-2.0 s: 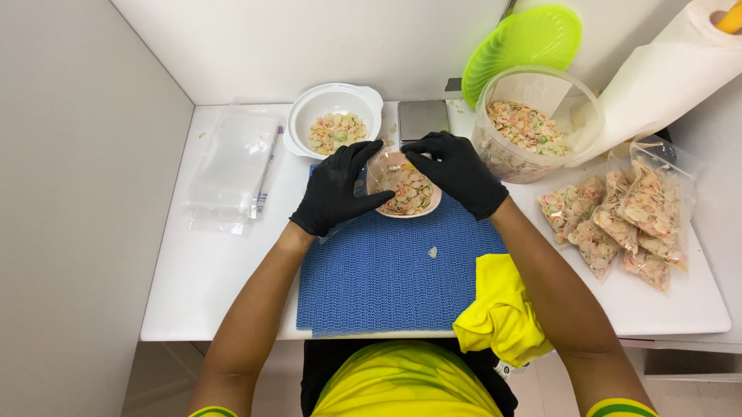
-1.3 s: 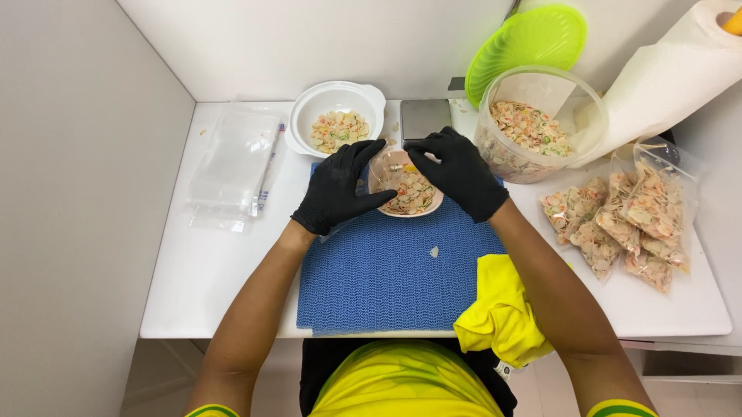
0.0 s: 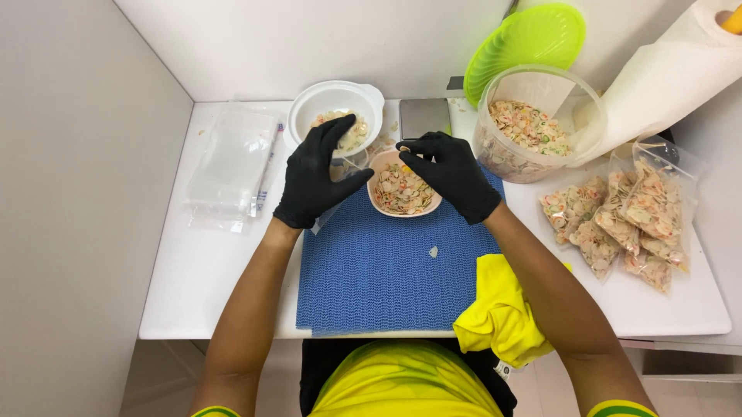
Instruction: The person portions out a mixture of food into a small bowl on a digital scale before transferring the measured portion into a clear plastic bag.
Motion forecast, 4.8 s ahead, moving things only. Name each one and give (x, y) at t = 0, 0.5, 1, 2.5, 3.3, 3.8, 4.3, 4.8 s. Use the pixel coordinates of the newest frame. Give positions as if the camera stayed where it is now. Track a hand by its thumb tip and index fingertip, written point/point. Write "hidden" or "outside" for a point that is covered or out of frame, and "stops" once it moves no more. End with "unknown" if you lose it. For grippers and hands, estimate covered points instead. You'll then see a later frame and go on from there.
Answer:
clear plastic bag partly filled with dried food: (343, 180) (357, 183) (362, 186) stops
left hand: (373, 173)/(352, 118) (383, 181)/(369, 129) (388, 190)/(376, 137) stops
right hand: (402, 157)/(401, 145) (392, 193)/(391, 180) (403, 191)/(402, 186) (406, 183)/(401, 181) (410, 181)/(404, 172) (407, 159)/(405, 147) (405, 174)/(405, 169) (402, 192)/(399, 175)

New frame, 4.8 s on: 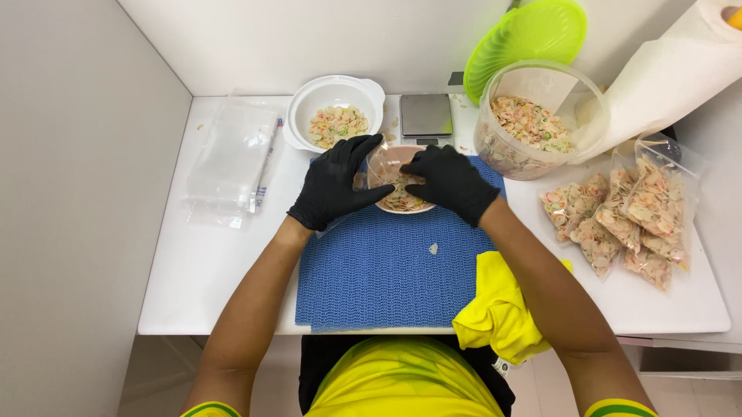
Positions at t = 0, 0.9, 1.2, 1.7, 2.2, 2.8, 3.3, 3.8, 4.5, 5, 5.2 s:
right hand: (403, 188)/(399, 171) (411, 197)/(406, 182) (404, 173)/(403, 172) (403, 150)/(402, 144) (406, 158)/(404, 149) (407, 174)/(405, 170) (398, 187)/(398, 181) (410, 158)/(406, 152) (405, 153)/(406, 149) (407, 172)/(405, 165) (413, 167)/(408, 157)

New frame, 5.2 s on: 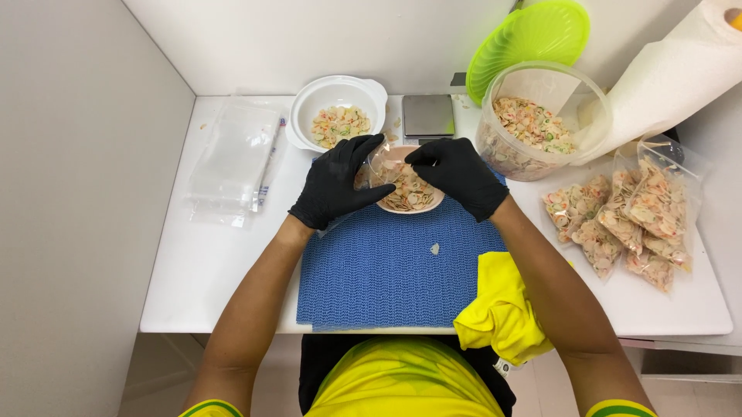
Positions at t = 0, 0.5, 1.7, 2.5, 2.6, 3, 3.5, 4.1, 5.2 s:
left hand: (392, 187)/(381, 136) (390, 186)/(379, 133) (392, 188)/(380, 133) (393, 189)/(381, 136) (392, 188)/(380, 134) (392, 187)/(380, 134) (392, 189)/(381, 137) (386, 183)/(367, 122) (397, 193)/(388, 139)
right hand: (415, 167)/(410, 157) (415, 175)/(408, 165) (410, 163)/(406, 156) (408, 192)/(406, 181) (408, 187)/(404, 182) (410, 164)/(406, 157) (411, 153)/(411, 143) (413, 172)/(410, 164) (400, 153)/(399, 136)

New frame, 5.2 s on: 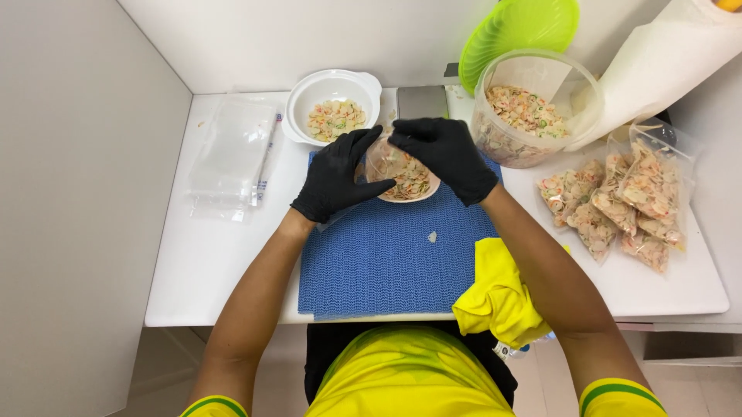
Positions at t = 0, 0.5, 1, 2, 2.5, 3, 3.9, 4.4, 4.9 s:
clear plastic bag partly filled with dried food: (363, 175) (359, 173) (358, 173) (343, 166) (357, 173) stops
left hand: (393, 182)/(382, 127) (389, 178)/(375, 124) (389, 178)/(375, 123) (373, 159)/(351, 104) (386, 176)/(373, 125) (388, 179)/(376, 125) stops
right hand: (395, 142)/(393, 125) (396, 173)/(391, 169) (407, 142)/(405, 137) (401, 192)/(395, 173) (404, 176)/(402, 168) (409, 158)/(406, 150) (400, 165)/(402, 165) (397, 183)/(394, 170) (398, 140)/(396, 131)

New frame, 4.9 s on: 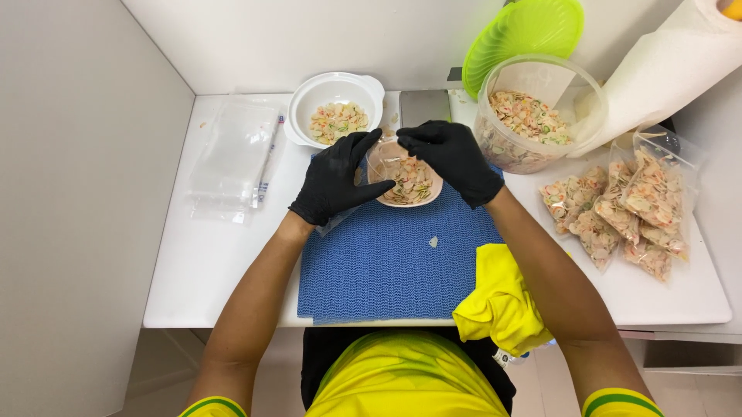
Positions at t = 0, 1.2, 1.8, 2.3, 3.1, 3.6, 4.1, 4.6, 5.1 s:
left hand: (392, 185)/(379, 130) (391, 184)/(379, 130) (393, 184)/(380, 131) (384, 171)/(365, 118) (395, 188)/(376, 127) stops
right hand: (401, 144)/(399, 135) (403, 174)/(400, 169) (400, 181)/(398, 176) (405, 163)/(402, 155) (402, 176)/(402, 171) (410, 145)/(411, 134) (408, 177)/(406, 173) (406, 139)/(405, 132) (405, 157)/(403, 148)

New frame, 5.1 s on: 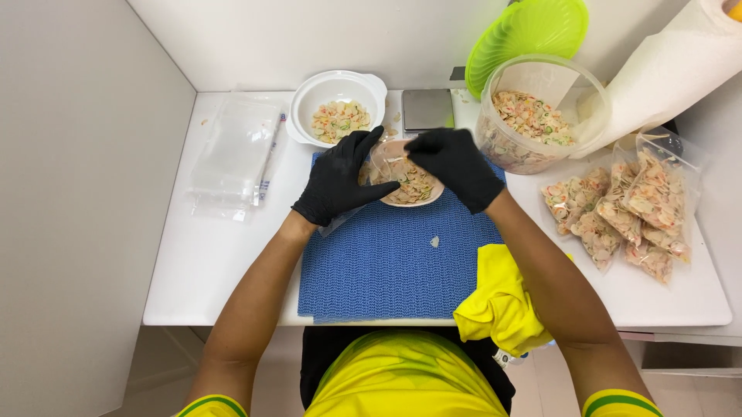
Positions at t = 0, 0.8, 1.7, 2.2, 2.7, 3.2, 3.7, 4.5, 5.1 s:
clear plastic bag partly filled with dried food: (365, 177) (341, 171) (363, 178) stops
left hand: (396, 186)/(381, 128) (378, 163)/(353, 102) (395, 184)/(382, 127) stops
right hand: (407, 156)/(406, 147) (411, 165)/(409, 156) (407, 166)/(405, 162) (407, 187)/(404, 179) (404, 146)/(406, 139) (407, 164)/(406, 156) (409, 163)/(413, 155) (409, 171)/(407, 166) (412, 189)/(406, 175)

